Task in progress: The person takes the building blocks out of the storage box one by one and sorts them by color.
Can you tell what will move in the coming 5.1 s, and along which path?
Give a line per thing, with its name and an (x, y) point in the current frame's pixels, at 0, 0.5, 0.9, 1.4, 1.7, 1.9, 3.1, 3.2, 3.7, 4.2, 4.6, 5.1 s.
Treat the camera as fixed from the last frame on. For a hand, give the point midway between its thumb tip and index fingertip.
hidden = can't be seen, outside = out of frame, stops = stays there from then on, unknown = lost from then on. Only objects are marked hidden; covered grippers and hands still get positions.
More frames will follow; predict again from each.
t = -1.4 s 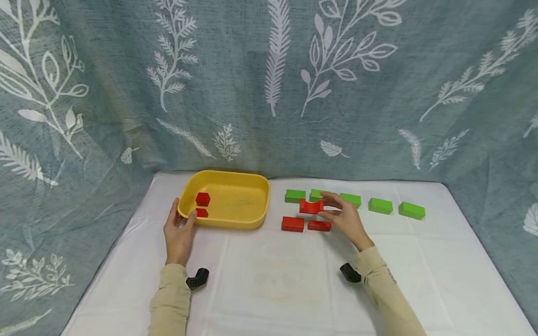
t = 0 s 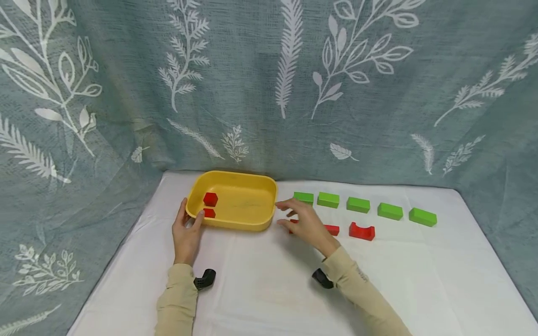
red cube block: (209, 213) (209, 213) (209, 213) (210, 213) (210, 213) (212, 214) (377, 222) (385, 227) (389, 234) (387, 240) stops
right hand: (268, 212) (212, 206) (196, 210) (202, 209) (199, 210) (203, 210) (364, 215) (372, 220) (378, 226) (372, 221) (303, 207) (225, 198)

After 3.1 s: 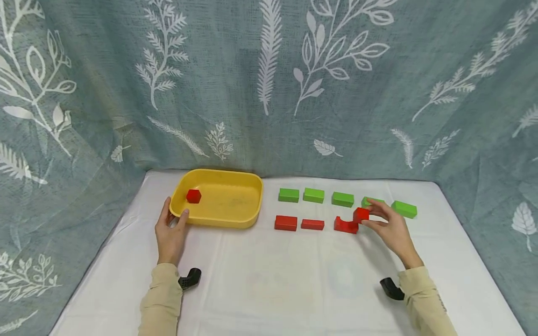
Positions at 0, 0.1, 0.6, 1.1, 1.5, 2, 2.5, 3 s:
red cube block: (361, 216) (368, 220) (372, 227) (371, 232) stops
right hand: (348, 210) (356, 214) (362, 220) (356, 215) (288, 203) (210, 197) (186, 195) (185, 191)

